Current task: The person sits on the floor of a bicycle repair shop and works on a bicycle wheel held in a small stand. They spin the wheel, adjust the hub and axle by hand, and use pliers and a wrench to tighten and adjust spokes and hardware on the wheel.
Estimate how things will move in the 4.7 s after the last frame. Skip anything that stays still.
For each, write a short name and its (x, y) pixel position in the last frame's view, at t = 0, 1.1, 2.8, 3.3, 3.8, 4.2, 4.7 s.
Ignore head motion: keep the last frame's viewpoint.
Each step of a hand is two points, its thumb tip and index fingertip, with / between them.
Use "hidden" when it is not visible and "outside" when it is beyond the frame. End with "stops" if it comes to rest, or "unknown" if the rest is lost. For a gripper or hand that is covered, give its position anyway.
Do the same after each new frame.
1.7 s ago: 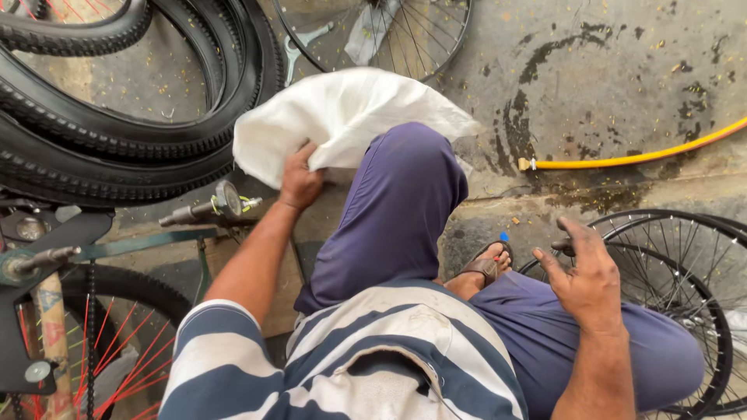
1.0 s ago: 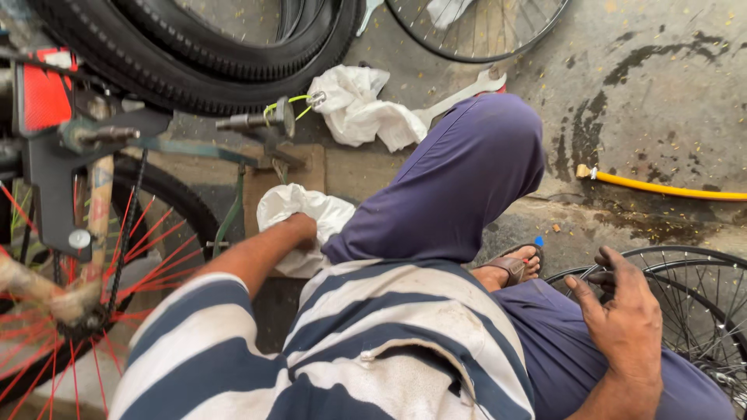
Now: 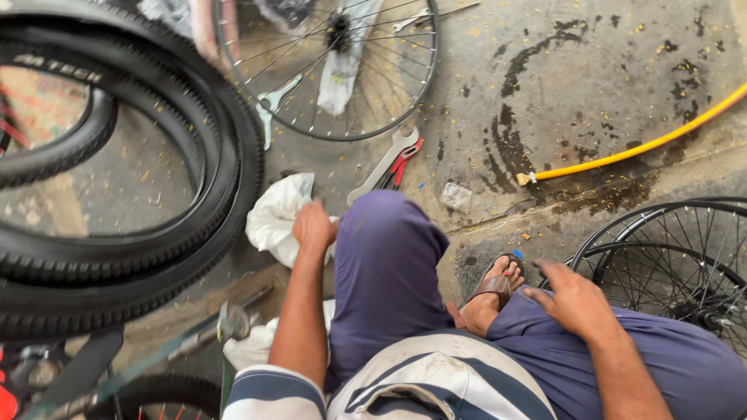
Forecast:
loose metal spoke: (455, 9) (499, 19) outside hidden hidden hidden hidden
black spoked bicycle wheel with sprocket: (333, 41) (333, 41) (333, 41) (333, 41) (333, 32) (358, 25) (491, 101)
left hand: (342, 215)/(322, 208) (488, 21)/(489, 16) (335, 124)/(307, 105) (323, 125)/(281, 146) (302, 96)/(284, 102) (351, 53)/(289, 30) (498, 242)/(493, 210)
right hand: (529, 292)/(542, 261) (520, 304)/(526, 276) outside unknown

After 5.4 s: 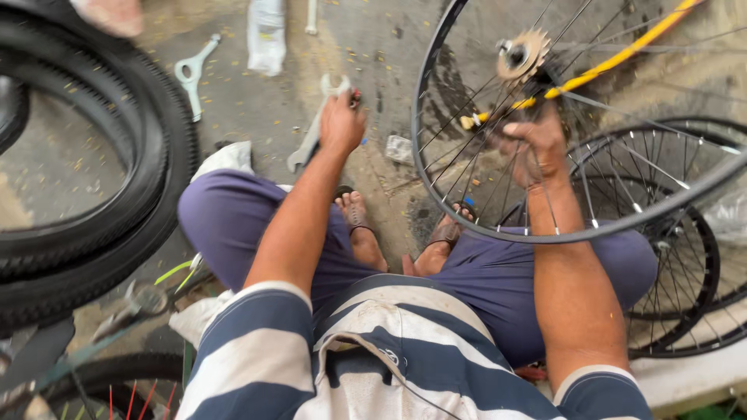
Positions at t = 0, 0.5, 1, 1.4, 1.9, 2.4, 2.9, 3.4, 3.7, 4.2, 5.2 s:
white plastic sack: (198, 317) (198, 317) (198, 317) (198, 317) (240, 332) (279, 314) outside outside hidden hidden hidden
black spoked bicycle wheel with sprocket: (549, 76) (645, 88) (664, 76) (583, 88) (525, 119) (528, 127) (531, 108) (538, 93) (548, 96) (534, 90) (537, 99)
truing stand with wooden base: (134, 327) (134, 327) (134, 327) (134, 327) (134, 327) (134, 327) (134, 327) (134, 327) (176, 329) (182, 314) (186, 291)
red pliers with black handles: (350, 103) (282, 93) stops
large silver open-ended wrench: (315, 126) (267, 86) stops
left hand: (363, 110)/(358, 98) (354, 135)/(351, 124) (489, 159)/(490, 146) (410, 170)/(400, 148) (224, 315)/(200, 317) (304, 324)/(268, 297) (319, 415)/(306, 407) (178, 338)/(167, 351) (132, 287)/(161, 293) (139, 284)/(150, 313) (112, 265)/(141, 282)
right hand: (511, 128)/(522, 86) (602, 121)/(641, 70) (627, 118)/(661, 72) (576, 98)/(581, 87) (508, 120)/(499, 124) (501, 125)/(490, 133) (517, 123)/(508, 125) (505, 132)/(499, 134) (488, 138)/(485, 140) (480, 139)/(484, 135) (492, 121)/(490, 127)

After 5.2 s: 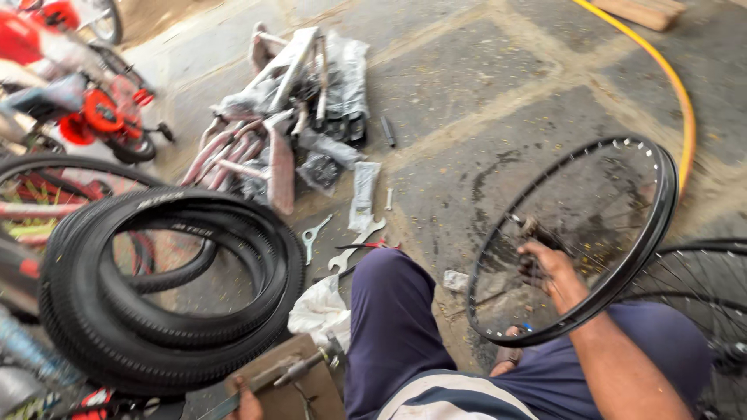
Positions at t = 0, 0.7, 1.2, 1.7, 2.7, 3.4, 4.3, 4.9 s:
black spoked bicycle wheel with sprocket: (566, 241) (634, 207) (707, 224) (708, 262) (672, 182) (716, 235) (541, 193) (514, 209)
truing stand with wooden base: (280, 383) (298, 363) (283, 261) (398, 168) (483, 220) (471, 231) (461, 254) (507, 209)
left hand: (233, 359)/(240, 390) (235, 347)/(237, 373) (204, 213)/(207, 222) (345, 95)/(337, 100) (471, 187)/(460, 205) (513, 272)/(493, 263) (453, 280)/(448, 271) (515, 237)/(479, 178)
right hand: (519, 244)/(520, 250) (562, 230)/(565, 228) (635, 232)/(648, 221) (647, 229)/(685, 220) (623, 195)/(657, 181) (659, 235)/(715, 212) (491, 202)/(513, 185) (473, 207)/(488, 194)

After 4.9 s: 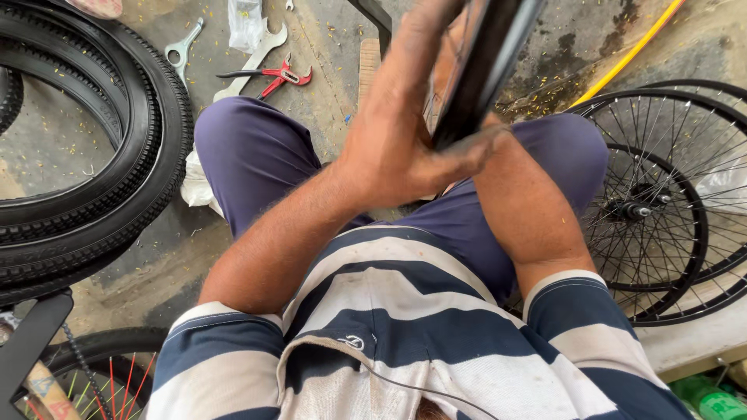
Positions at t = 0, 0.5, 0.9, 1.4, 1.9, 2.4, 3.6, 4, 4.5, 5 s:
black spoked bicycle wheel with sprocket: (479, 58) (408, 48) outside outside (432, 8) outside outside outside outside outside
truing stand with wooden base: (373, 64) (373, 64) (373, 64) (373, 64) (373, 64) (382, 82) stops
left hand: (473, 134)/(431, 12) (449, 103)/outside (442, 79)/outside (439, 118)/outside (473, 133)/outside outside outside outside outside outside
right hand: (413, 32)/(440, 5) (430, 36)/outside (427, 14)/outside (423, 8)/outside (451, 6)/outside outside/(436, 0) (451, 12)/outside (448, 21)/outside (440, 15)/(443, 10) (434, 19)/(434, 28)

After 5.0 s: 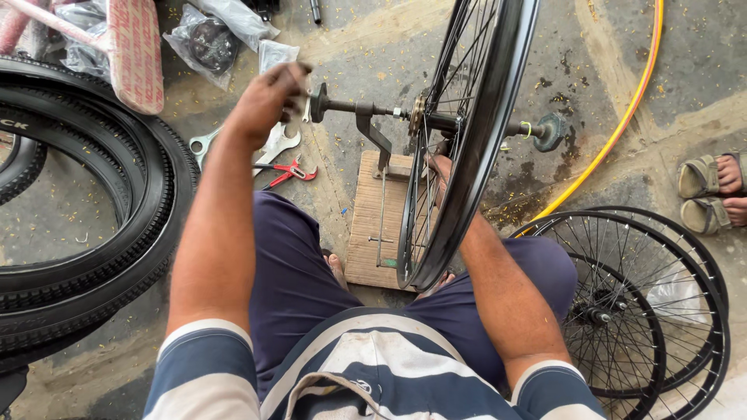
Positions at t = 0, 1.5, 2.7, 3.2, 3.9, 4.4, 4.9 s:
black spoked bicycle wheel with sprocket: (461, 123) (459, 122) (459, 126) (470, 117) (405, 125) (392, 122) (384, 125)
truing stand with wooden base: (385, 192) (381, 190) (382, 193) (380, 191) (426, 203) (435, 189) (438, 188)
left hand: (305, 78)/(314, 76) (304, 93)/(312, 82) (297, 92)/(302, 69) (302, 77)/(304, 84) (409, 126)/(403, 102) (413, 129)/(405, 102) (417, 131)/(407, 98)
right hand: (427, 154)/(427, 159) (424, 160)/(426, 164) (427, 157)/(425, 161) (429, 151)/(433, 140) (410, 161)/(431, 130) (548, 128)/(538, 115) (553, 136)/(550, 111)

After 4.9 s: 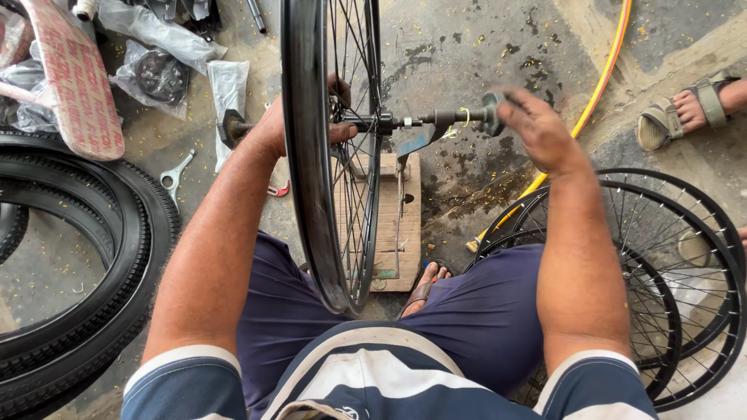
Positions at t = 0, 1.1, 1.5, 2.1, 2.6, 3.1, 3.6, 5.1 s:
black spoked bicycle wheel with sprocket: (338, 128) (368, 129) (345, 132) (356, 135) (359, 136) (398, 143) stops
truing stand with wooden base: (391, 192) (375, 197) (386, 199) (385, 195) (380, 195) (365, 196) (349, 196) (355, 194)
left hand: (355, 137)/(340, 103) (354, 128)/(348, 87) (351, 132)/(339, 109) (350, 124)/(342, 94) (350, 124)/(346, 80) unknown
right hand: (500, 117)/(495, 89) (503, 140)/(504, 84) (501, 141)/(501, 88) (522, 98)/(508, 94) (515, 107)/(503, 89) unknown

